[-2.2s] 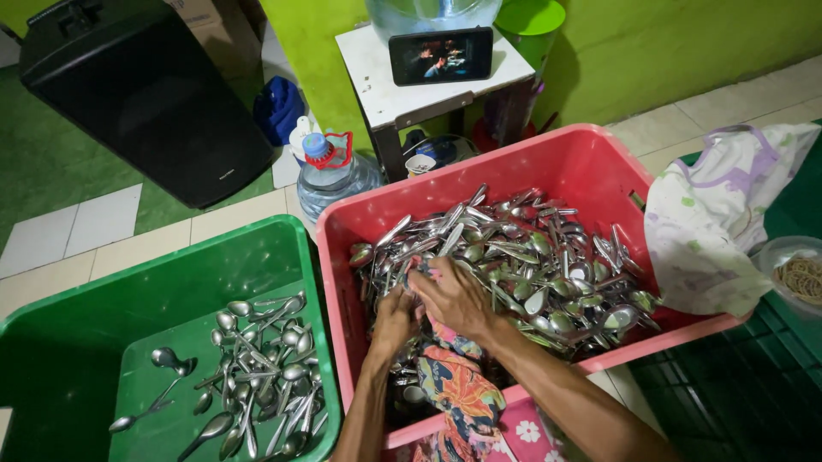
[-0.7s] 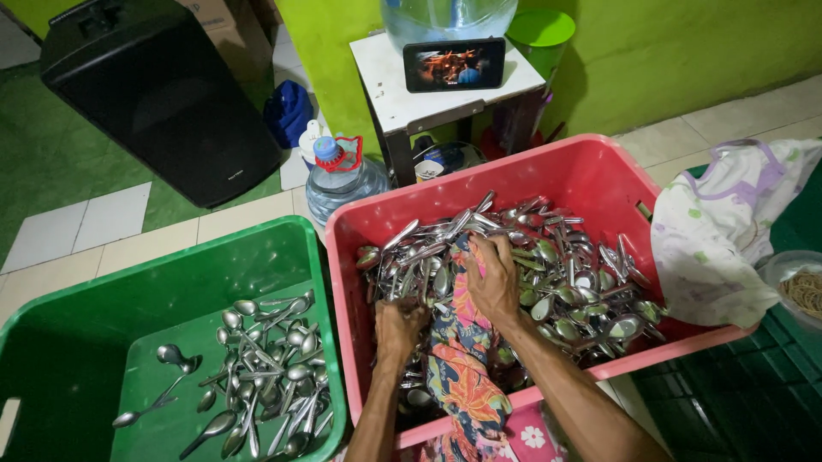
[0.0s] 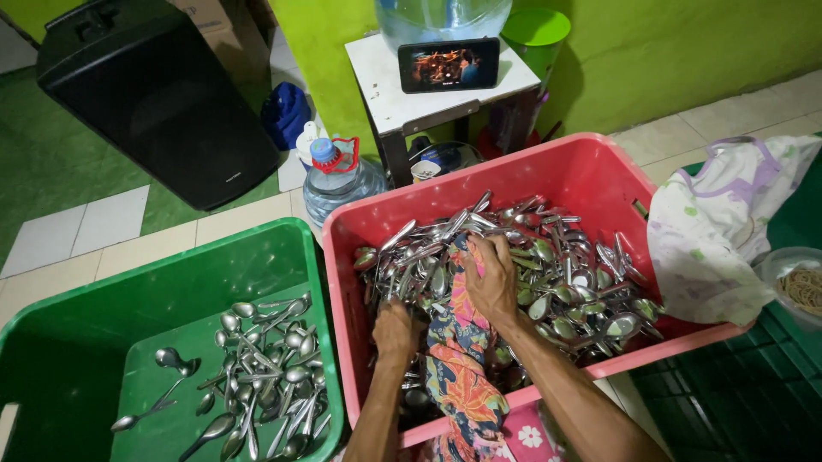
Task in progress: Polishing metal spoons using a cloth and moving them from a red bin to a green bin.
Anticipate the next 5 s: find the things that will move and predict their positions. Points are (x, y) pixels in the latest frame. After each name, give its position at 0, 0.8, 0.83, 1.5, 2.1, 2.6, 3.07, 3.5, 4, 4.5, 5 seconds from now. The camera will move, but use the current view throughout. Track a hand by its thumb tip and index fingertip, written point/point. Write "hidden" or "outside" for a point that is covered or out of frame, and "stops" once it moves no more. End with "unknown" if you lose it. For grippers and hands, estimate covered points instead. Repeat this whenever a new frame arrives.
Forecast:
floral cloth: (462, 357) (463, 360) (463, 360) (463, 374) (465, 361) (461, 380) (465, 380) (464, 376) (460, 384) (461, 375) (459, 373)
left hand: (398, 309)/(393, 309) (421, 298)/(428, 302) (420, 299)/(426, 301) (429, 300)/(420, 292) (434, 306)/(425, 291) (425, 314)/(421, 294) (420, 305)/(414, 292) (431, 295)/(421, 279) (384, 283)/(404, 280) (422, 301)/(433, 311) (422, 300)/(431, 312)
right hand: (466, 252)/(469, 240) (471, 251)/(472, 237) (468, 252)/(468, 238) (455, 264)/(452, 252) (473, 248)/(472, 237) (445, 266)/(441, 261) (452, 287)/(445, 267) (441, 275)/(450, 279) (420, 298)/(425, 307) (436, 277)/(439, 268) (443, 270)/(445, 259)

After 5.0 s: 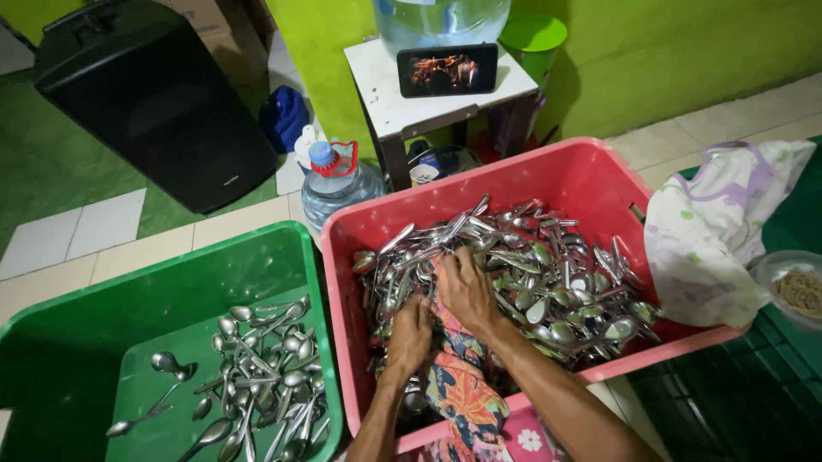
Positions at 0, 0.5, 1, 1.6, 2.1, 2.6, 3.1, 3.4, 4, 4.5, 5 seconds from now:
metal spoon: hidden hidden hidden hidden hidden hidden hidden hidden (446, 278) (466, 275) (451, 341)
left hand: (424, 303)/(434, 316) (424, 305)/(435, 317) (421, 302)/(433, 305) (425, 302)/(432, 306) (436, 307)/(438, 312) (437, 315)/(437, 311) (424, 302)/(440, 310) (422, 299)/(431, 301) (438, 304)/(451, 310) (466, 319)/(454, 305) (441, 269)/(454, 258)
right hand: (445, 274)/(447, 263) (450, 267)/(452, 259) (428, 281)/(426, 272) (438, 276)/(433, 268) (473, 260)/(473, 250) (478, 257)/(480, 248) (478, 254)/(481, 246) (447, 269)/(448, 263) (467, 236)/(455, 248) (467, 245)/(469, 253) (427, 290)/(433, 288)

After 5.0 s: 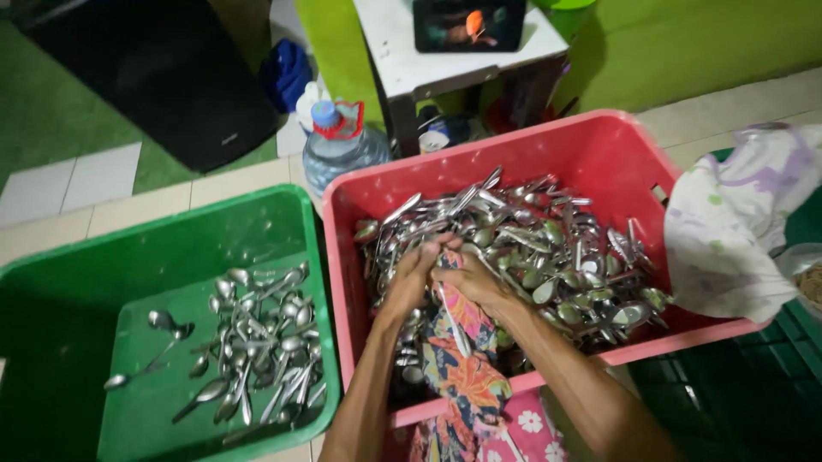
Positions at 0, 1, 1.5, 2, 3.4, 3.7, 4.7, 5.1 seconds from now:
floral cloth: (462, 359) (456, 344) (444, 342) (441, 305) (458, 330) (452, 374) (472, 360) (468, 373)
metal spoon: (450, 316) (431, 323) (420, 328) hidden (388, 311) (365, 253) (396, 306) (405, 322)
left hand: (443, 243)/(457, 231) (441, 273)/(434, 289) (395, 249)/(409, 258) (362, 265)/(376, 253) (355, 232)/(388, 225) (385, 230)/(418, 249) (421, 327)/(421, 316) (391, 342)/(387, 329)
right hand: (427, 264)/(433, 262) (464, 235)/(454, 246) (465, 265)/(449, 250) (475, 237)/(452, 235) (441, 285)/(445, 263) (409, 318)/(400, 306) (432, 289)/(443, 298) (419, 274)/(419, 265)

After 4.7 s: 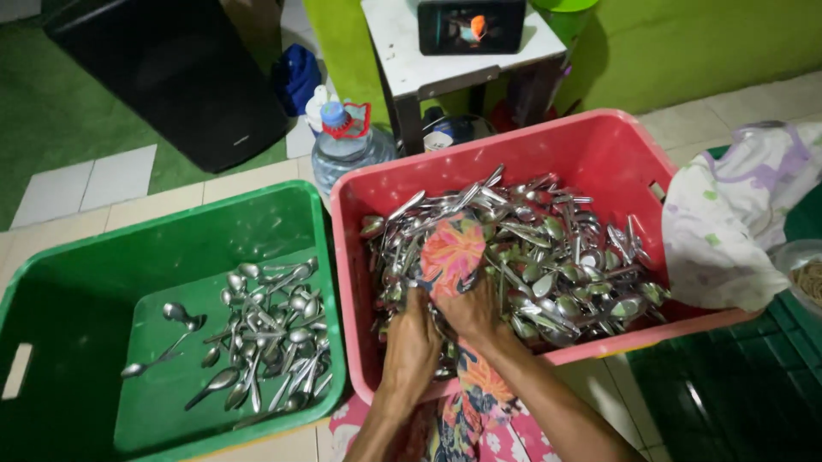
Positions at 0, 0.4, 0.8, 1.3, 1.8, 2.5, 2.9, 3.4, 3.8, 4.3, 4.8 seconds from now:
floral cloth: (473, 346) (468, 356) (484, 339) (481, 332) (473, 292) (475, 316) (485, 321) (464, 347) (475, 347) (480, 351) (486, 331)
metal spoon: (399, 293) (408, 309) (258, 308) hidden hidden hidden hidden hidden hidden hidden hidden
left hand: (422, 312)/(423, 302) (395, 328)/(390, 316) (266, 350)/(251, 319) (398, 312)/(395, 307) (397, 290)/(392, 274) (379, 288)/(379, 277) (390, 257)/(388, 260) (391, 261)/(392, 263) (394, 255)/(395, 260) (394, 259)/(394, 263) (376, 290)/(346, 260)
right hand: (435, 278)/(445, 286) (421, 262)/(421, 253) (503, 228)/(503, 223) (513, 221)/(503, 229) (490, 215)/(491, 234) (490, 231)/(489, 242) (471, 229)/(480, 204) (425, 290)/(424, 285) (438, 289)/(428, 272) (442, 300)/(438, 268) (479, 249)/(487, 229)

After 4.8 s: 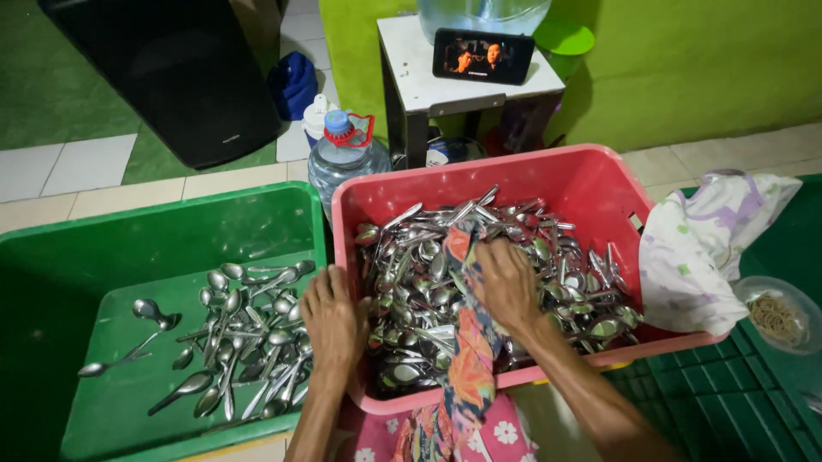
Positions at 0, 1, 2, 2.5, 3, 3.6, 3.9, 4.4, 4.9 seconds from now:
floral cloth: (471, 353) (436, 356) (428, 380) (433, 366) (438, 364) (437, 369) (442, 353) (438, 347) (433, 347)
metal spoon: (398, 273) (406, 250) hidden hidden hidden hidden hidden (429, 265) (440, 267)
left hand: (369, 303)/(343, 270) (409, 260)/(423, 255) (415, 300)/(419, 298) (404, 295)/(417, 304) (401, 296)/(410, 296) (409, 298)/(414, 296) (413, 292)/(415, 293) (418, 292)/(421, 288) (411, 288)/(422, 290)
right hand: (470, 273)/(479, 254) (433, 302)/(434, 298) (422, 280)/(423, 260) (430, 271)/(435, 259) (452, 261)/(447, 247) (433, 270)/(425, 260) (467, 259)/(460, 248) (459, 249)/(447, 247) (440, 260)/(441, 272)

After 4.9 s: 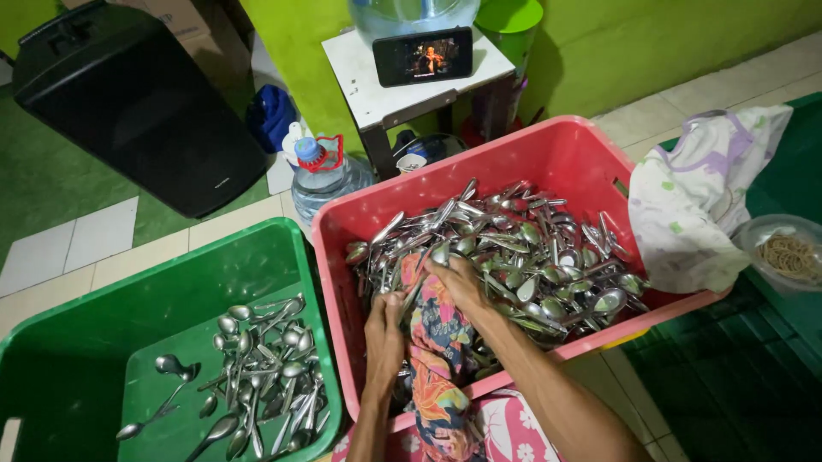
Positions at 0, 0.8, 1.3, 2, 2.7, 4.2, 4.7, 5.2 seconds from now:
floral cloth: (435, 353) (434, 382) (421, 378) (427, 397) (431, 384) (449, 357) (455, 344) (464, 323)
metal spoon: (426, 272) (380, 289) (378, 292) (374, 297) hidden hidden hidden hidden
left hand: (396, 301)/(411, 299) (367, 263)/(389, 260) (366, 272)/(380, 264) (338, 256)/(347, 254) (396, 313)/(407, 307) unknown
right hand: (427, 264)/(431, 275) (377, 325)/(388, 310) (382, 300)/(372, 300) (380, 338)/(396, 344) (419, 275)/(420, 262) (460, 254)/(460, 252) (475, 242)/(479, 237) (484, 228)/(483, 229)

